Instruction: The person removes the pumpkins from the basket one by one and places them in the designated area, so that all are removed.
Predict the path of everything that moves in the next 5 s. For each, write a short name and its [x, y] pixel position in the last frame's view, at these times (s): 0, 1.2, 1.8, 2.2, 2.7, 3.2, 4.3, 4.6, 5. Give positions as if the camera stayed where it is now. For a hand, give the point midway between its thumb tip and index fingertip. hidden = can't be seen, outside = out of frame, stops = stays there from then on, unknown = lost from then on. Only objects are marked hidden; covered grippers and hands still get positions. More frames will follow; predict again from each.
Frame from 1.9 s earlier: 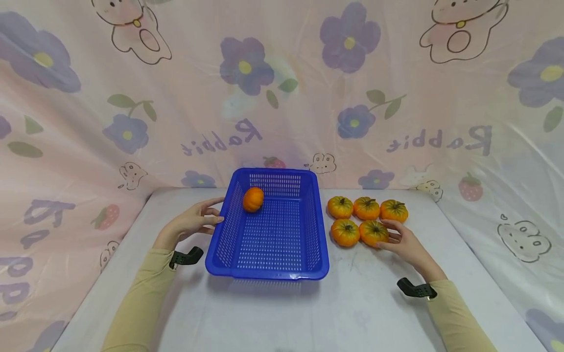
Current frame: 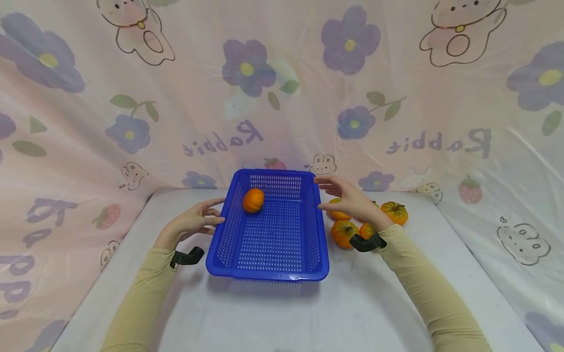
right hand: [321, 193] [259, 201] [253, 200] [255, 200] [259, 199] [258, 204] [257, 205] [259, 202] [265, 195]

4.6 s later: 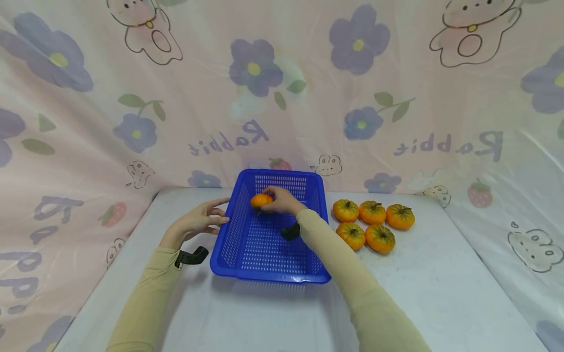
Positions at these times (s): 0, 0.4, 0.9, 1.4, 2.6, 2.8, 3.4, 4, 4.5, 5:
small orange pumpkin: [263, 201] [267, 199] [273, 188] [285, 181] [333, 191] [342, 200] [375, 215] [418, 228] [421, 240] [413, 243]
right hand: [264, 202] [270, 196] [277, 183] [290, 174] [343, 182] [353, 191] [388, 206] [435, 222] [437, 235] [431, 239]

